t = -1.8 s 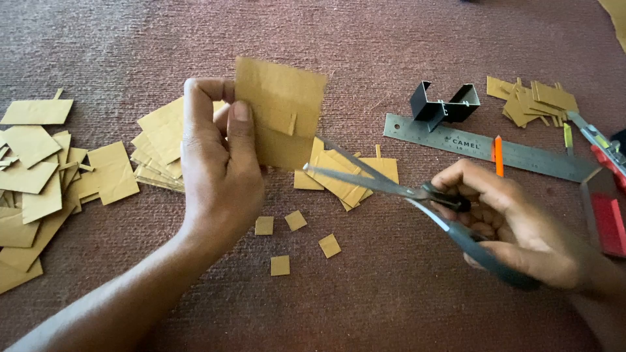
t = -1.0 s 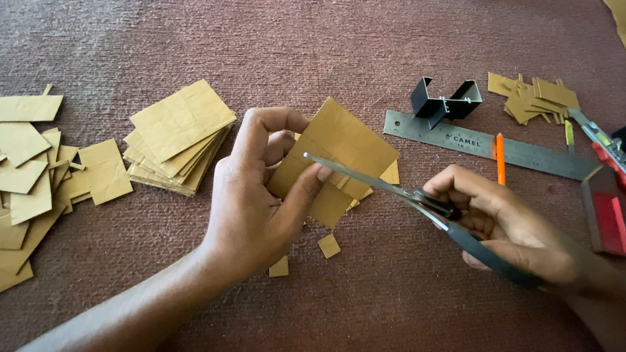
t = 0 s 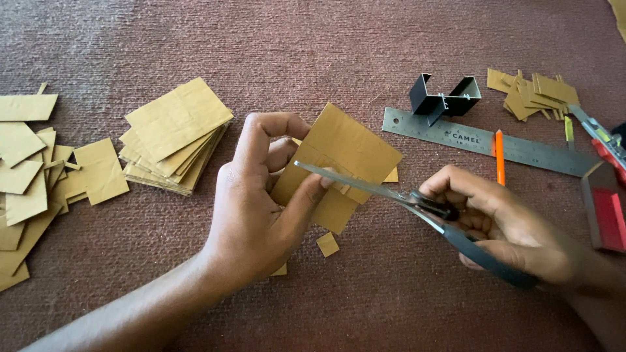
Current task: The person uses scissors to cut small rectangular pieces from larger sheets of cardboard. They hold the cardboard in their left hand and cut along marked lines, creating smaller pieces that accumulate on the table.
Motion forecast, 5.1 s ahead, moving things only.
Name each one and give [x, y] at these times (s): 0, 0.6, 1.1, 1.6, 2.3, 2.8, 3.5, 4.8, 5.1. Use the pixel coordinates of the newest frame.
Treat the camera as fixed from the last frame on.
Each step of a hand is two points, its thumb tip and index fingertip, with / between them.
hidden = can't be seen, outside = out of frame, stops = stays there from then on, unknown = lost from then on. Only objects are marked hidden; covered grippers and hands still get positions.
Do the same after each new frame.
black-handled scissors: [409, 201] [412, 204] [411, 207] [431, 168] [404, 201] [399, 209] [400, 209] [405, 217] [405, 216]
marked cardboard sheet: [337, 167] [331, 162] [338, 163] [309, 117] [328, 137] [345, 150] [339, 146] [364, 169] [361, 167]
left hand: [328, 173]/[301, 142] [323, 167]/[295, 136] [320, 168]/[315, 133] [278, 121]/[252, 122] [335, 174]/[337, 182] [347, 194]/[351, 205] [347, 194]/[352, 217] [349, 202]/[335, 237] [344, 200]/[333, 234]
right hand: [468, 251]/[422, 212] [455, 241]/[422, 219] [461, 244]/[418, 220] [465, 225]/[434, 182] [442, 263]/[413, 209] [439, 268]/[409, 224] [451, 253]/[409, 218] [435, 263]/[413, 229] [434, 259]/[410, 227]

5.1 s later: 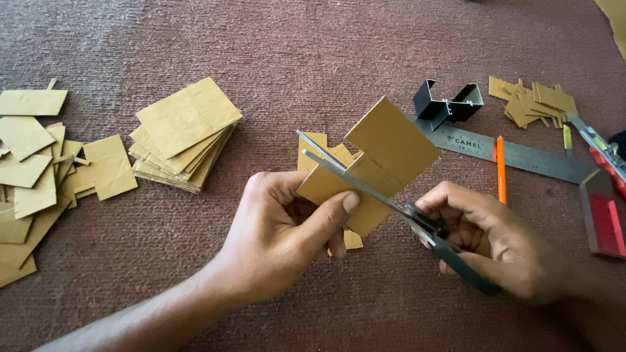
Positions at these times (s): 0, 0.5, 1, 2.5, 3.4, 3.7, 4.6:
black-handled scissors: [411, 218] [404, 221] [404, 219] [399, 218] [410, 168] [418, 159] [413, 159]
marked cardboard sheet: [372, 168] [388, 187] [383, 182] [397, 206] [322, 123] [312, 112] [304, 132]
left hand: [354, 199]/[343, 233] [368, 216]/[355, 246] [366, 212]/[350, 244] [382, 236]/[380, 245] [302, 129]/[300, 155] [293, 123]/[293, 150] [304, 130]/[305, 149]
right hand: [439, 260]/[415, 229] [427, 287]/[409, 234] [434, 262]/[411, 234] [422, 300]/[409, 237] [438, 212]/[455, 167] [452, 200]/[467, 157] [449, 188]/[460, 159]

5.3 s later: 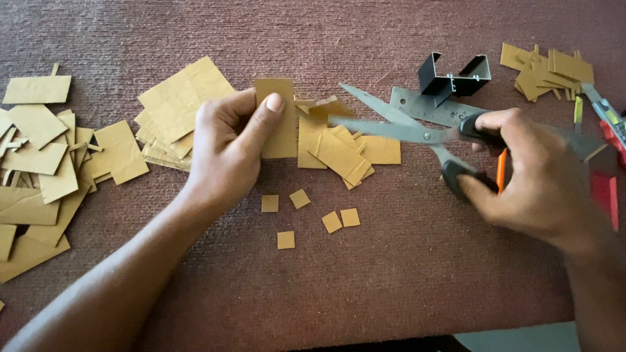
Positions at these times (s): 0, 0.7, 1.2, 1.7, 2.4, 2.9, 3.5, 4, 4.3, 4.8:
black-handled scissors: [428, 136] [427, 153] [418, 167] [421, 162] [444, 144] [459, 154] [412, 186] [408, 202] stops
marked cardboard sheet: [291, 115] [297, 140] [301, 157] [302, 155] [327, 141] [314, 162] [334, 138] [337, 169] stops
left hand: [279, 98]/[265, 137] [289, 120]/[307, 127] [303, 138]/[275, 165] [294, 117]/[248, 148] [274, 124]/[267, 57] [320, 136]/[322, 151] [318, 147]/[316, 160] [346, 187]/[326, 209] [347, 187]/[327, 209] [349, 187]/[322, 212]
right hand: [461, 178]/[480, 125] [464, 181]/[480, 140] [466, 190]/[475, 153] [464, 189]/[478, 154] [471, 171]/[490, 142] [490, 165]/[535, 146] [429, 239]/[427, 194] [447, 246]/[418, 222] [432, 252]/[416, 223] [433, 242]/[417, 224]

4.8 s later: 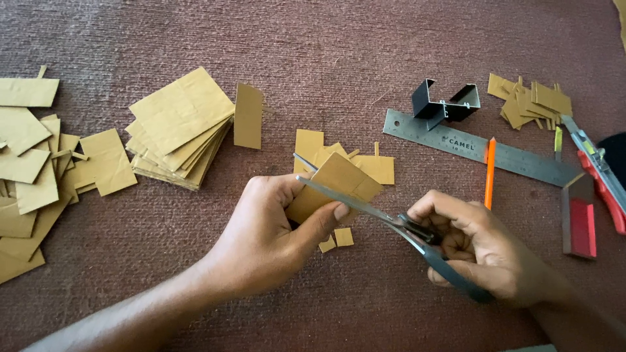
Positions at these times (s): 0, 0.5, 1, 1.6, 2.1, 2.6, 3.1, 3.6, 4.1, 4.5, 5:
black-handled scissors: [399, 224] [398, 224] [403, 229] [401, 225] [400, 226] [399, 224] [397, 224] [400, 227] [398, 215] [388, 227] [387, 235]
marked cardboard sheet: [335, 190] [330, 187] [335, 191] [335, 195] [338, 197] [331, 191] [331, 190] [340, 182] [339, 183] [359, 223] [362, 236]
left hand: [345, 207]/[317, 232] [341, 204]/[310, 230] [348, 210]/[319, 235] [348, 212]/[318, 239] [351, 216]/[326, 240] [342, 208]/[313, 234] [340, 210]/[314, 234] [317, 189]/[347, 206] [347, 209]/[354, 204] [365, 241]/[351, 256] [353, 246]/[358, 264]
right hand: [426, 265]/[410, 245] [426, 257]/[408, 240] [445, 273]/[406, 246] [432, 280]/[407, 240] [426, 278]/[407, 244] [423, 263]/[407, 242] [418, 263]/[409, 241] [428, 273]/[407, 242] [411, 260]/[408, 226] [406, 280]/[402, 225] [407, 288]/[405, 225]

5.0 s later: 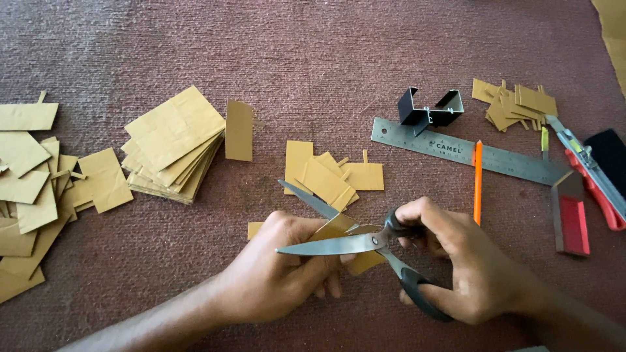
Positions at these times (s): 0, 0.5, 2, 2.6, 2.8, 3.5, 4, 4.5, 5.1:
black-handled scissors: [379, 241] [381, 238] [383, 226] [377, 228] [378, 231] [381, 229] [404, 192] [391, 198] [401, 190]
marked cardboard sheet: [350, 242] [349, 239] [344, 219] [350, 231] [351, 234] [344, 224] [293, 184] [300, 181] [288, 154]
left hand: [342, 253]/[347, 269] [324, 269]/[335, 275] [334, 226]/[336, 242] [338, 231]/[339, 255] [323, 251]/[332, 261] [343, 229]/[316, 248] [308, 198]/[292, 208] [292, 196]/[330, 167] [291, 155]/[290, 162]
right hand: [399, 292]/[396, 230] [401, 300]/[399, 216] [402, 273]/[403, 232] [391, 280]/[399, 217] [396, 291]/[399, 210] [394, 290]/[400, 207] [410, 254]/[427, 188] [409, 238]/[424, 187] [424, 227]/[437, 201]

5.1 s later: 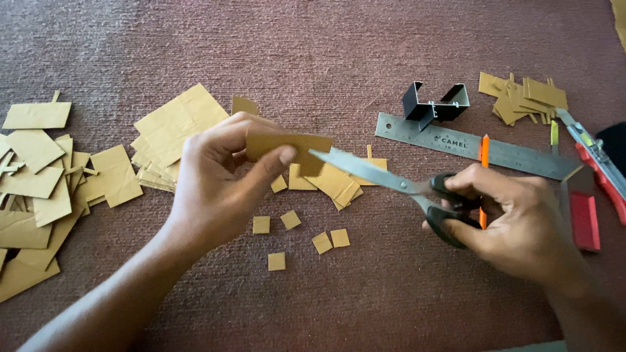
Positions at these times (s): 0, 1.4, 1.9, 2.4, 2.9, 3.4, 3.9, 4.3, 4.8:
black-handled scissors: [406, 186] [395, 229] [396, 236] [397, 235] [396, 235] [392, 241] [390, 238] stops
marked cardboard sheet: [291, 150] [329, 169] [330, 174] [334, 175] [331, 174] [339, 187] [338, 185] [345, 196] [344, 197]
left hand: [294, 151]/[293, 157] [336, 212]/[332, 228] [337, 214]/[311, 243] [339, 215]/[302, 244] [336, 216]/[319, 241] [336, 223]/[330, 246] [334, 219]/[332, 238] [349, 228]/[328, 254] [350, 227]/[313, 255]
right hand: [429, 222]/[442, 196] [413, 278]/[416, 250] [414, 287]/[405, 252] [415, 282]/[404, 251] [425, 270]/[404, 249] [412, 295]/[409, 260] [404, 283]/[399, 255] [401, 297]/[400, 258] [400, 289]/[404, 259]

